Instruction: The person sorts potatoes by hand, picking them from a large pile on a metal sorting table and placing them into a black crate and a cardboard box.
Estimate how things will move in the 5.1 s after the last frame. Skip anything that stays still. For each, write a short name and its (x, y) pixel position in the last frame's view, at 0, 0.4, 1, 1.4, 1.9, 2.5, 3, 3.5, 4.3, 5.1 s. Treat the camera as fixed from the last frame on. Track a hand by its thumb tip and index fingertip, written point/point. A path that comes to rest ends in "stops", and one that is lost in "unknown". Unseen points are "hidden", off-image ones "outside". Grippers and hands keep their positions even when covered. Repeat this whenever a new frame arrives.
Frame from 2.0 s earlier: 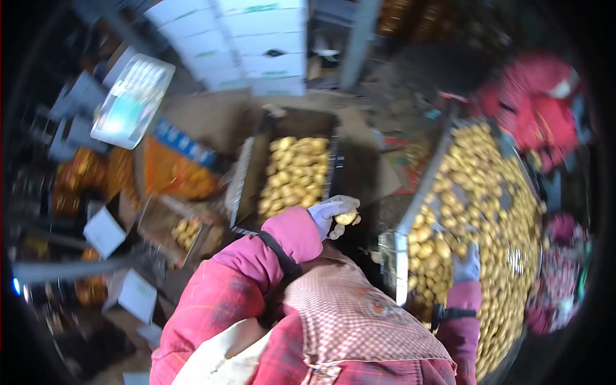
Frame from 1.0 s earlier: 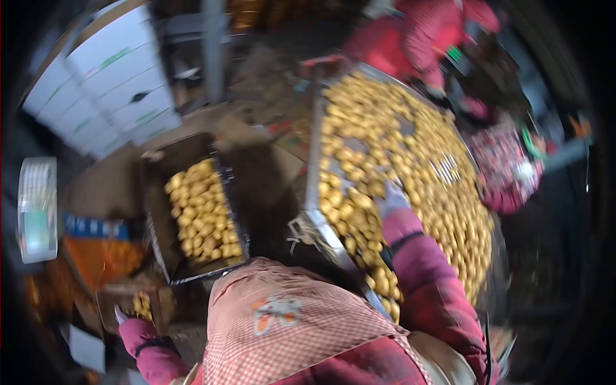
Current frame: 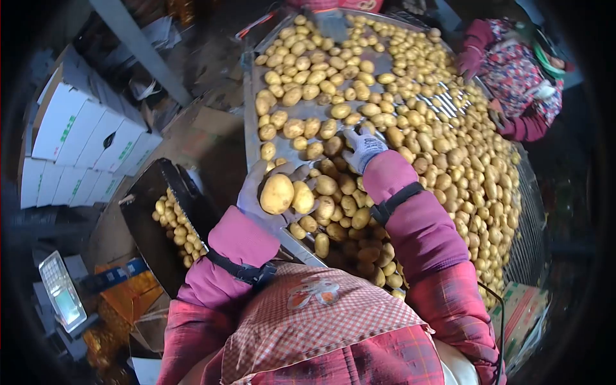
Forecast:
large yellow potato: (277, 193) (267, 199) (297, 187) (303, 192) (246, 206) (174, 232) (142, 263) hidden hidden hidden
oval yellow potato: (301, 197) (289, 211) (285, 214) (266, 220) (234, 239) (177, 258) hidden hidden hidden hidden
greenish yellow potato: hidden (391, 155) (361, 188) (324, 225) (298, 234) (271, 244) (275, 240) (262, 212) (279, 210) (268, 235)
round pale potato: hidden hidden hidden hidden hidden hidden hidden hidden (324, 186) (276, 210)
left hand: (261, 161)/(292, 163) (253, 175)/(283, 175) (273, 179)/(295, 179) (261, 184)/(287, 186) (204, 199)/(251, 196) (157, 236)/(175, 217) (129, 269)/(137, 256) (124, 258)/(134, 246) (265, 188)/(286, 186) (268, 192)/(296, 199)
right hand: (347, 152)/(347, 133) (380, 142)/(377, 139) (295, 210)/(300, 173) (311, 209)/(304, 176) (260, 232)/(256, 187) (257, 232)/(249, 214) (264, 233)/(256, 220) (254, 195)/(245, 187) (338, 226)/(345, 196) (320, 222)/(318, 202)

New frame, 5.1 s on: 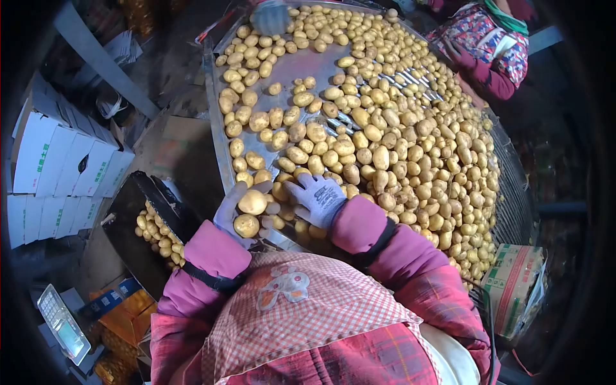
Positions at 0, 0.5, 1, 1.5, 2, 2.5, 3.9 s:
greenish yellow potato: (246, 226) (264, 203) (279, 207) (290, 203) hidden hidden hidden
round pale potato: (252, 202) (240, 207) (255, 211) (263, 209) (258, 217) (232, 209) hidden
oval tan potato: hidden (290, 188) (269, 185) (276, 185) (272, 191) (251, 198) hidden
oval yellow potato: hidden hidden (331, 155) (311, 150) (257, 181) (235, 184) hidden
speckled pale potato: hidden hidden hidden hidden (312, 129) (215, 178) hidden
left hand: (241, 184)/(269, 187) (222, 172)/(260, 173) (254, 173)/(276, 171) (256, 166)/(285, 168) (243, 165)/(280, 172) (201, 168)/(238, 162) (326, 212)/(341, 188)
right hand: (296, 208)/(292, 188) (339, 153)/(339, 136) (327, 150)/(327, 128) (306, 161)/(306, 140) (308, 135)/(312, 122) (314, 145)/(308, 137) (386, 193)/(387, 181)

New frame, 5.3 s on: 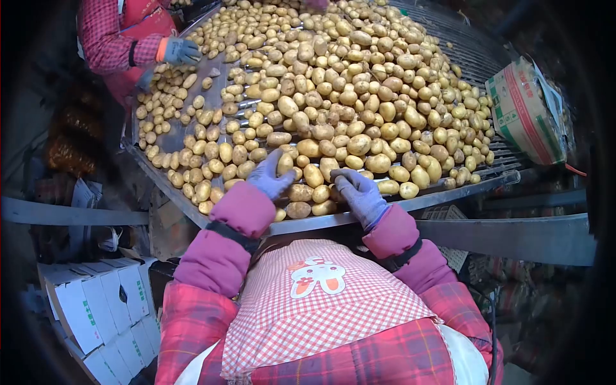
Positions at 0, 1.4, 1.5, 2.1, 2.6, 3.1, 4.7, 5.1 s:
large pale potato: hidden (324, 168) (315, 154) (250, 175) (196, 224) (216, 234) (289, 133) (261, 148)
oblong golden potato: hidden hidden hidden (277, 183) (220, 224) (259, 199) (353, 114) (347, 115)
oval golden potato: hidden hidden hidden (258, 205) (211, 248) (230, 261) hidden hidden
brownish potato: (339, 192) (362, 188) (364, 187) hidden hidden hidden hidden hidden
left hand: (290, 171)/(279, 151) (326, 178)/(325, 156) (314, 157)/(316, 150) (228, 173)/(263, 161) (180, 224)/(207, 206) (194, 236)/(222, 220) (291, 136)/(295, 136) (241, 143)/(264, 139)
right hand: (338, 179)/(332, 173) (365, 164)/(356, 159) (366, 163)/(358, 160) (313, 152)/(305, 147) (326, 181)/(324, 168) (259, 210)/(248, 185) (348, 108)/(345, 93) (345, 106)/(339, 91)

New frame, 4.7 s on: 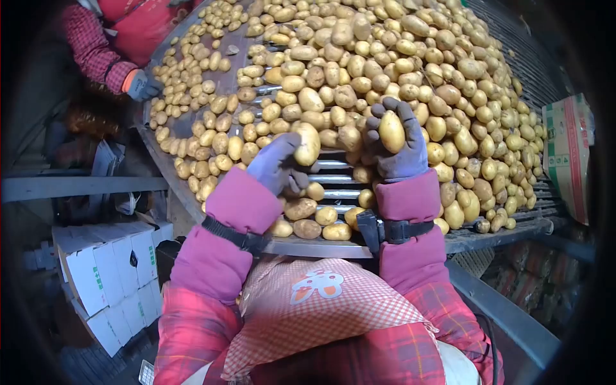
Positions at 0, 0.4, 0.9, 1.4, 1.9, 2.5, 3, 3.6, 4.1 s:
large pale potato: (306, 143) (266, 162) (186, 293) hidden hidden hidden hidden hidden hidden
oblong golden potato: (392, 131) (384, 132) (384, 132) (379, 135) (379, 137) (332, 143) (290, 157) (287, 160) (288, 162)
left hand: (307, 150)/(314, 146) (241, 156)/(272, 149) (173, 275)/(162, 268) (237, 206)/(231, 165) (259, 173)/(250, 139) (197, 127)/(188, 127) (212, 102)/(204, 92) (156, 247)/(150, 241) (224, 188)/(206, 162)
right hand: (387, 123)/(386, 100) (383, 120)/(379, 96) (392, 112)/(374, 95) (377, 122)/(372, 98) (383, 118)/(374, 99) (329, 107)/(313, 115) (277, 141)/(263, 148) stops

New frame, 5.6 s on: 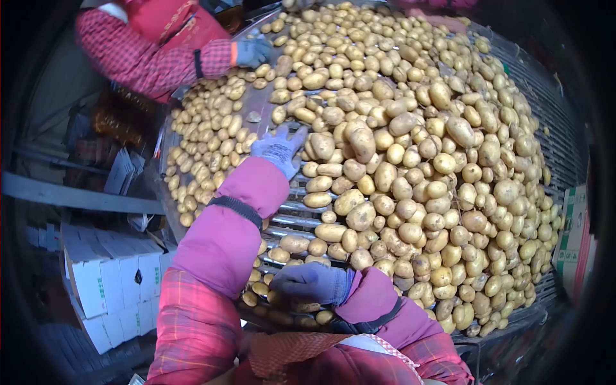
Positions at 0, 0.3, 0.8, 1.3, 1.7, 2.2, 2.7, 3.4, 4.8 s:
oblong golden potato: hidden hidden (303, 288) (301, 292) (306, 288) (297, 295) (295, 303) (430, 245) (453, 202)
small yellow potato: hidden hidden (290, 257) (288, 267) (292, 262) (287, 270) (281, 282) (439, 211) (457, 172)
oval yellow potato: hidden hidden hidden hidden hidden (268, 280) (267, 293) (405, 212) (431, 176)
long tan potato: hidden hidden (241, 195) (225, 205) (211, 213) (193, 224) (199, 324) hidden hidden
round pale potato: hidden hidden hidden (270, 138) (245, 156) (202, 190) (205, 286) hidden hidden
left hand: (295, 162)/(300, 130) (291, 163)/(297, 137) (298, 269)/(290, 240) (265, 183)/(256, 161) (275, 148)/(272, 125) (191, 194)/(212, 180) (196, 288)/(213, 276) (214, 304)/(208, 284) (213, 247)/(203, 229)
right hand: (279, 290)/(273, 289) (282, 275)/(275, 273) (293, 249)/(270, 242) (296, 258)/(268, 263) (288, 258)/(263, 277) (292, 266)/(272, 262) (282, 276)/(271, 270) (446, 221)/(416, 186) (464, 170)/(439, 157)

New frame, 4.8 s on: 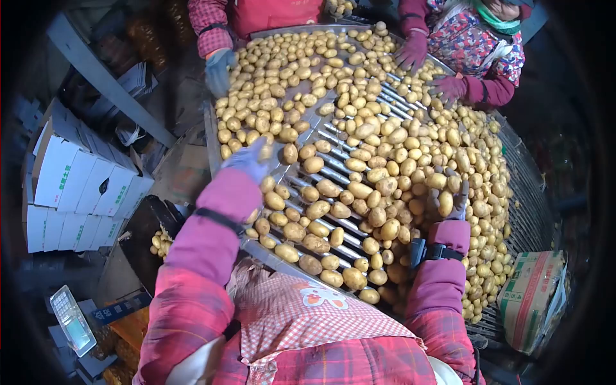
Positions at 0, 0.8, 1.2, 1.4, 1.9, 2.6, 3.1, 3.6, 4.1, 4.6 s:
oblong golden potato: (445, 203) (445, 200) (444, 202) (444, 202) (444, 202) (241, 279) (198, 284) hidden hidden hidden
small yellow potato: (453, 184) (454, 181) (453, 182) (453, 182) (453, 182) (292, 249) (183, 276) hidden hidden hidden
oval yellow potato: (436, 181) (436, 178) (435, 179) (436, 178) (436, 179) (216, 265) hidden hidden hidden hidden
small golden potato: hidden hidden (317, 197) (319, 195) (323, 192) (233, 293) (196, 332) hidden hidden hidden
oblong yellow potato: hidden (319, 228) (319, 228) (330, 237) (321, 216) (244, 302) (209, 337) (183, 362) hidden hidden
left hand: (261, 161)/(255, 144) (304, 204)/(306, 183) (319, 212)/(320, 195) (327, 244)/(333, 226) (325, 201)/(329, 200) (212, 248)/(229, 223) (188, 328)/(199, 327) (173, 381)/(177, 375) (155, 320)/(162, 316) (252, 242)/(251, 227)
right hand: (458, 185)/(446, 170) (459, 185)/(449, 167) (453, 185)/(448, 169) (452, 184)/(444, 168) (463, 183)/(447, 169) (219, 262)/(215, 252) (172, 273)/(184, 271) (138, 333)/(141, 325) (278, 188)/(282, 180) (420, 185)/(431, 179)

